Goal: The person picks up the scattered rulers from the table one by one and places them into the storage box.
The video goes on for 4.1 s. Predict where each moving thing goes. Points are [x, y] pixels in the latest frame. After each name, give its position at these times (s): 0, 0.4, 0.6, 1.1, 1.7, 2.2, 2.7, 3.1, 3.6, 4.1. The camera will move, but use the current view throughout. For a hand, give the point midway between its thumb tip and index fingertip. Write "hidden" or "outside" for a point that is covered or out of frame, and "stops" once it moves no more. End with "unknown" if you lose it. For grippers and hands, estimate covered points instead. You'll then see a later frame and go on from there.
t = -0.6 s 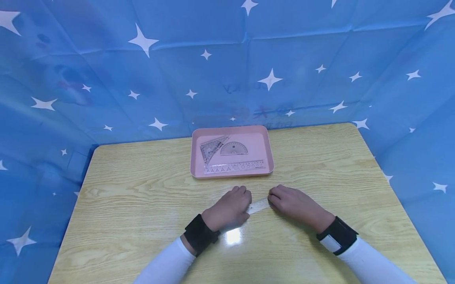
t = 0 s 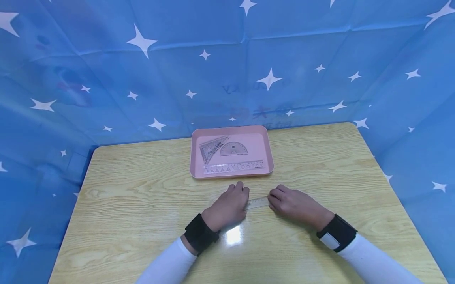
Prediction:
short clear plastic ruler: [257, 203] [257, 201] [256, 201] [252, 195] [249, 184] [247, 165] [242, 147] [240, 144] [239, 147] [240, 148]
left hand: [242, 205] [237, 204] [239, 202] [234, 197] [232, 186] [232, 169] [228, 155] [228, 149] [229, 148] [233, 149]
right hand: [268, 199] [268, 199] [268, 199] [265, 198] [262, 187] [258, 167] [253, 147] [250, 141] stops

